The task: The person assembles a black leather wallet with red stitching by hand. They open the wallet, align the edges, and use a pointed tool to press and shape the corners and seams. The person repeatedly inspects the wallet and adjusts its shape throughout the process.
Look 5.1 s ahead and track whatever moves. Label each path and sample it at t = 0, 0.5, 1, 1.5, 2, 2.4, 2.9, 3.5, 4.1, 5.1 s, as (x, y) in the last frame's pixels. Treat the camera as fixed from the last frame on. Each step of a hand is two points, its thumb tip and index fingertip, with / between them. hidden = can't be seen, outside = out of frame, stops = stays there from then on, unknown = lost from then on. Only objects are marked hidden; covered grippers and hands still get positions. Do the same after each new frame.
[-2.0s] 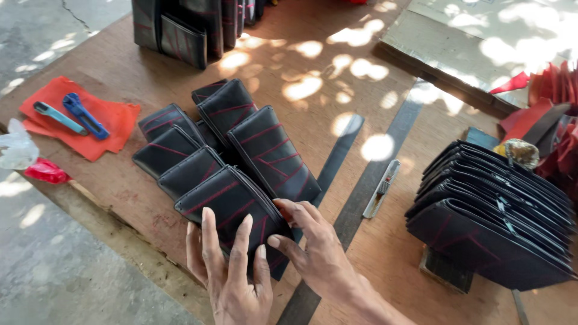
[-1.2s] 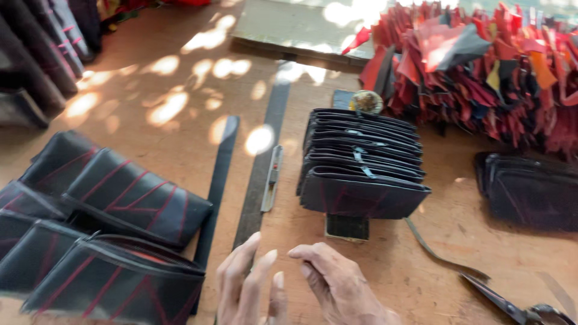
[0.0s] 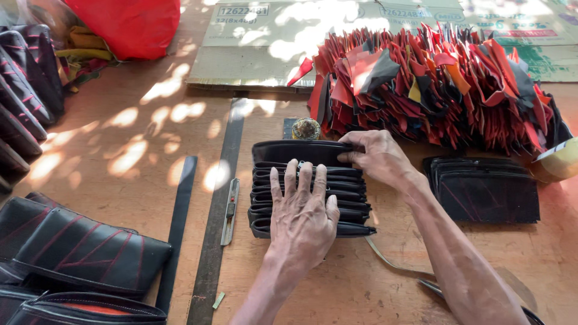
black leather zip wallet with red stitching: (303, 152) (374, 284) (338, 307) (338, 307) (338, 307) (338, 307) (338, 307) (350, 321) outside outside
small orange can with crusty top: (305, 131) (305, 131) (305, 131) (303, 142) (302, 154) (308, 153) (303, 151) (309, 157) stops
left hand: (334, 198)/(318, 163) (333, 202)/(319, 164) (331, 200)/(316, 165) (332, 193)/(316, 157) (334, 193)/(316, 157) (343, 207)/(322, 174) (344, 198)/(323, 165) (365, 318)/(359, 282) outside/(350, 310) outside/(383, 313)
right hand: (346, 158)/(334, 146) (459, 271)/(445, 237) (385, 246)/(385, 213) (301, 153)/(296, 123) (298, 149)/(298, 144) (308, 158)/(310, 142) (305, 148)/(307, 136) (360, 197)/(351, 173) outside/(405, 292) outside/(467, 304)

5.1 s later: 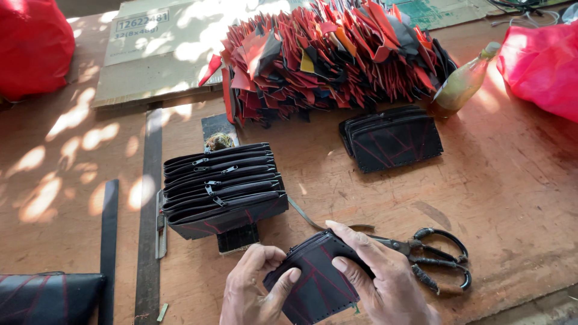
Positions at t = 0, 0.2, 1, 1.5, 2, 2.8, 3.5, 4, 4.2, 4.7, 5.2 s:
black leather zip wallet with red stitching: (318, 278) (320, 277) (315, 293) (299, 291) (304, 298) (292, 300) outside (246, 273) (239, 262) (181, 287) outside
left hand: (299, 270)/(284, 256) (303, 270)/(289, 255) (285, 287)/(283, 266) (269, 295)/(265, 266) (263, 321)/(280, 290) outside/(265, 303) outside (171, 263)/(183, 266) (161, 260)/(169, 263) (91, 292)/(105, 285) outside/(246, 321)
right hand: (336, 261)/(335, 223) (337, 261)/(335, 224) (347, 265)/(321, 232) (292, 281)/(277, 264) (289, 267)/(286, 287) outside/(280, 296) outside outside/(284, 263) outside/(291, 288) (353, 249)/(362, 262) outside/(246, 285)

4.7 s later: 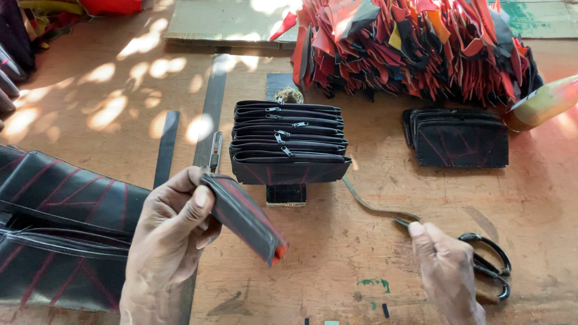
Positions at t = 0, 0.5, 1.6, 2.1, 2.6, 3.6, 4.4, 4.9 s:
black leather zip wallet with red stitching: (244, 219) (322, 281) (314, 307) (326, 291) (330, 297) (294, 271) (332, 268) (365, 272)
left hand: (204, 190)/(210, 189) (330, 274)/(335, 256) (350, 263)/(349, 233) (345, 240)/(346, 234) (346, 251)/(345, 254) (304, 196)/(303, 220) (228, 194)/(228, 198) (332, 243)/(335, 209)
right hand: (411, 230)/(415, 245) (351, 272)/(331, 227) (368, 221)/(334, 187) (358, 231)/(330, 191) (360, 245)/(329, 196) (368, 255)/(359, 221) (357, 244)/(349, 241) (380, 225)/(346, 243)

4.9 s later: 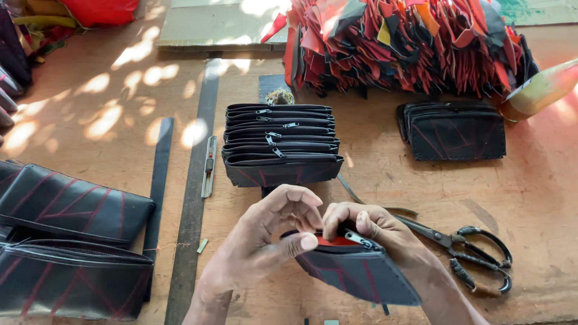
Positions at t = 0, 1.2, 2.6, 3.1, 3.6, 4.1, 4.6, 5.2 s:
black leather zip wallet with red stitching: (352, 269) (362, 288) (328, 290) (328, 287) (320, 271) (317, 282) (320, 267) (322, 265)
left hand: (317, 241)/(321, 207) (340, 230)/(334, 220) (322, 285)/(339, 266) (325, 275)/(325, 264) (313, 245)/(310, 240) (315, 263)/(303, 258) (310, 250)/(308, 249) (308, 263)/(304, 256)
right hand: (365, 221)/(335, 241) (360, 229)/(341, 241) (348, 283)/(366, 261) (342, 285)/(360, 260) (337, 237)/(334, 244) (332, 259)/(347, 256) (328, 241)/(337, 245) (325, 265)/(336, 248)

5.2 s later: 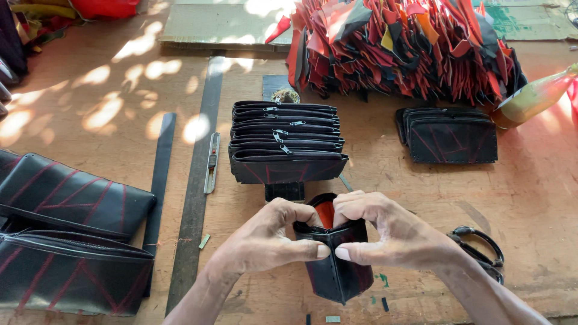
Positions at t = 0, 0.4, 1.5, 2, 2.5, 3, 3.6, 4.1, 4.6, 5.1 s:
black leather zip wallet with red stitching: (338, 255) (329, 245) (322, 244) (336, 243) (356, 252) (346, 252) (336, 264) (332, 265) (332, 258) (329, 265)
left hand: (327, 251)/(319, 246) (312, 250)/(329, 236) (333, 265)/(326, 239) (360, 287)/(351, 243) (357, 264)/(350, 216) (343, 251)/(340, 239) (327, 247)/(329, 247) (324, 251)/(323, 252) (321, 244)/(318, 247) (321, 251)/(317, 255)
right hand: (341, 254)/(350, 239) (329, 236)/(337, 185) (338, 251)/(339, 226) (365, 255)/(348, 229) (356, 271)/(357, 237) (345, 256)/(356, 236) (345, 252)/(352, 248) (339, 252)/(348, 248) (337, 245)/(347, 243) (331, 252)/(338, 251)

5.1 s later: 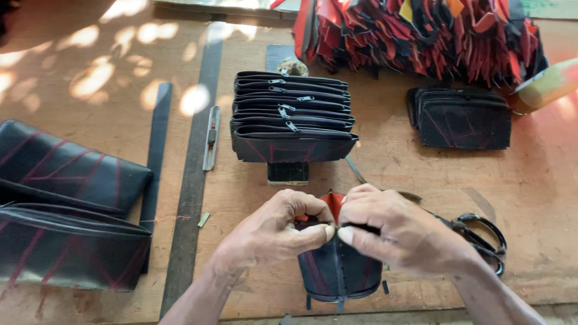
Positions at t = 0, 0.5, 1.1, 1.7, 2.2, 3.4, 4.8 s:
black leather zip wallet with red stitching: (339, 253) (346, 252) (354, 245) (351, 255) (355, 254) (374, 261) (355, 250)
left hand: (330, 237)/(324, 241) (336, 243)/(323, 242) (347, 228)/(346, 227) (334, 243)/(337, 234) (344, 235)/(339, 231) outside (361, 229)/(357, 226)
right hand: (342, 240)/(349, 238) (354, 243)/(359, 231) (362, 233)/(361, 223) (364, 249)/(352, 240) (364, 244)/(354, 234) (397, 217)/(366, 214) (380, 228)/(373, 229)

